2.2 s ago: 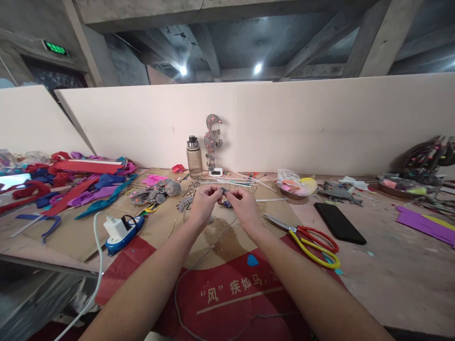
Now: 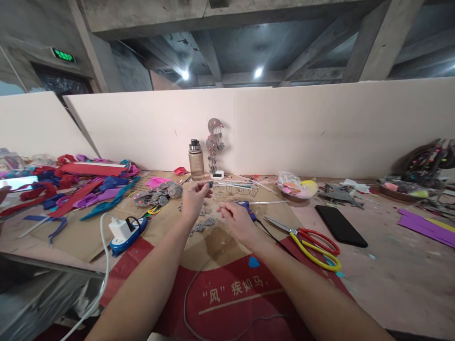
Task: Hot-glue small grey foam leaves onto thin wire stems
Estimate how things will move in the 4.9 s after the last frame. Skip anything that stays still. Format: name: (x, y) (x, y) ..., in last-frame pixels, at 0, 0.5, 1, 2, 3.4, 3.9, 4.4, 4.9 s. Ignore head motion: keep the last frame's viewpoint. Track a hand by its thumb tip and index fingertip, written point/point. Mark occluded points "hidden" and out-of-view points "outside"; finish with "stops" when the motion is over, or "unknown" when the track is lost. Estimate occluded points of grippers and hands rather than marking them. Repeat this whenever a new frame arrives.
small blue foam leaf wrapped in grey yarn: (210, 185) (201, 176) (209, 179) (229, 193) (235, 197) (228, 193) (213, 183) (212, 182)
blue hot glue gun: (243, 206) (238, 206) (244, 184) (247, 182) (252, 182) (247, 181) (238, 187) (235, 188)
long grey yarn strand: (188, 287) (197, 279) (196, 283) (196, 285) stops
left hand: (211, 184)/(209, 186) (199, 176)/(199, 178) (209, 180)/(209, 184) (229, 192)/(226, 199) (233, 196)/(233, 200) (227, 192)/(225, 199) (213, 183)/(210, 188) (212, 182)/(210, 186)
right hand: (222, 210)/(216, 216) (244, 212)/(247, 212) (240, 198)/(244, 191) (237, 194)/(248, 188) (240, 193)/(247, 190) (241, 193)/(244, 189) (236, 199)/(237, 194) (234, 200)/(235, 193)

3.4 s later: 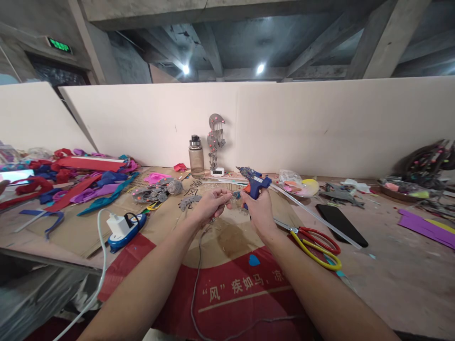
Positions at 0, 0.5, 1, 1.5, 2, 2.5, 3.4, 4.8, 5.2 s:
small blue foam leaf wrapped in grey yarn: (236, 195) (229, 190) (213, 180) (213, 179) (213, 179) (213, 179) (212, 180) (225, 188) (227, 190)
blue hot glue gun: (254, 180) (249, 179) (239, 184) (236, 185) (235, 187) (235, 186) (234, 187) hidden (230, 202)
left hand: (234, 194)/(233, 197) (228, 190)/(225, 196) (213, 180)/(211, 185) (213, 179)/(211, 183) (213, 180)/(211, 184) (213, 180)/(211, 184) (213, 180)/(211, 183) (223, 189)/(222, 191) (227, 190)/(223, 191)
right hand: (241, 191)/(248, 188) (242, 190)/(245, 187) (237, 197)/(238, 192) (235, 197)/(236, 191) (235, 198)/(234, 192) (235, 198)/(234, 192) (235, 199)/(234, 193) (229, 193)/(234, 185) (231, 192)/(233, 193)

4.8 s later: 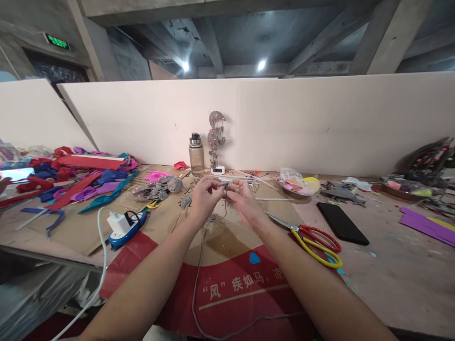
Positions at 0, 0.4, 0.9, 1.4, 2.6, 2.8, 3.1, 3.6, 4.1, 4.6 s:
small blue foam leaf wrapped in grey yarn: (225, 187) (227, 189) (229, 190) (228, 191) (227, 195) (227, 194) (231, 195) (230, 196) (227, 192) (228, 193)
left hand: (224, 188)/(223, 189) (228, 189)/(224, 190) (231, 190)/(227, 192) (228, 191)/(226, 195) (228, 195)/(227, 196) (229, 193)/(227, 196) (234, 194)/(231, 198) (234, 198)/(231, 198) (231, 191)/(226, 195) (230, 190)/(226, 193)
right hand: (230, 191)/(235, 184) (232, 190)/(233, 191) (233, 189)/(234, 192) (232, 190)/(232, 191) (232, 195)/(231, 195) (232, 194)/(230, 195) (234, 194)/(234, 199) (234, 197)/(233, 200) (231, 194)/(231, 198) (234, 193)/(236, 197)

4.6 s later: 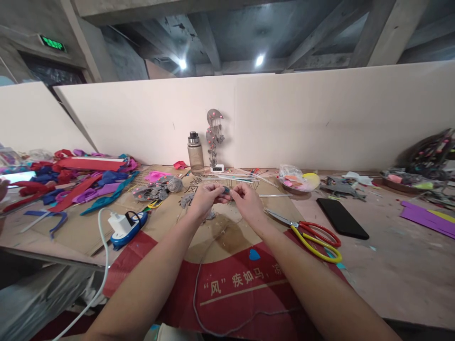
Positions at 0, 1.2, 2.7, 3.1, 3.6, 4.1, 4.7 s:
small blue foam leaf wrapped in grey yarn: (227, 190) (209, 175) (209, 176) (209, 176) (207, 173) (217, 178) (220, 183)
blue hot glue gun: hidden (247, 175) (231, 181) (231, 181) (243, 181) (233, 196) (233, 196)
long grey yarn strand: (197, 279) (207, 275) stops
left hand: (229, 188)/(225, 191) (208, 175)/(207, 177) (211, 174)/(209, 177) (210, 174)/(209, 177) (207, 173)/(205, 175) (215, 179)/(215, 181) (218, 182)/(216, 185)
right hand: (233, 191)/(235, 194) (244, 192)/(244, 182) (235, 196)/(234, 188) (235, 195)/(233, 188) (241, 195)/(239, 192) (235, 189)/(239, 184) (223, 185)/(225, 187)

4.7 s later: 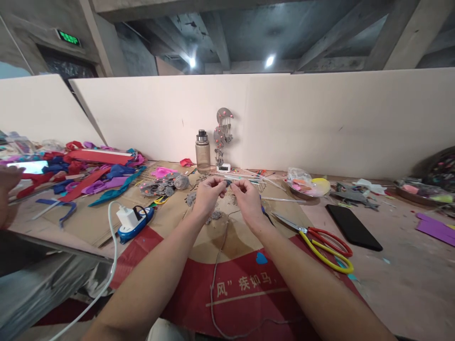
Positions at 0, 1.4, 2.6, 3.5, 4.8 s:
small blue foam leaf wrapped in grey yarn: (228, 183) (223, 186) (237, 191) (234, 191) (219, 178)
long grey yarn strand: (214, 275) (216, 269) (215, 265) (216, 264) (218, 256)
left hand: (227, 182)/(225, 185) (226, 180)/(223, 191) (237, 190)/(236, 193) (236, 191)/(232, 195) (221, 177)/(218, 181)
right hand: (232, 185)/(233, 188) (250, 184)/(253, 187) (242, 192)/(242, 195) (238, 191)/(236, 193) (240, 190)/(237, 197)

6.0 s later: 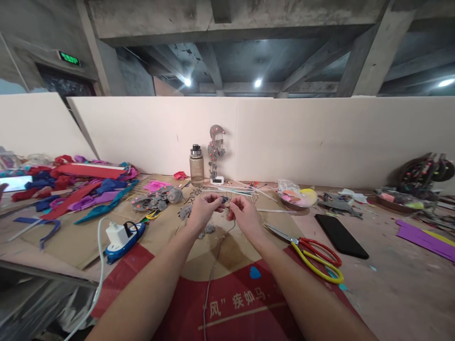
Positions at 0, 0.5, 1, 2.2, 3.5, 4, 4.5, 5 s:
small blue foam leaf wrapped in grey yarn: (225, 200) (222, 196) (198, 180) (207, 187) (207, 188) (207, 187) (214, 190) (221, 197)
blue hot glue gun: hidden hidden (239, 211) (228, 193) (226, 194) (227, 193) (240, 206) (248, 209)
left hand: (226, 198)/(223, 201) (224, 196)/(221, 197) (197, 181)/(197, 180) (208, 187)/(207, 188) (210, 187)/(208, 190) (208, 186)/(206, 189) (215, 190)/(212, 194) (219, 198)/(221, 197)
right hand: (230, 203)/(230, 204) (227, 205)/(226, 209) (242, 208)/(243, 209) (229, 203)/(227, 198) (228, 204)/(227, 196) (228, 205)/(226, 198) (242, 211)/(247, 214) (221, 201)/(226, 199)

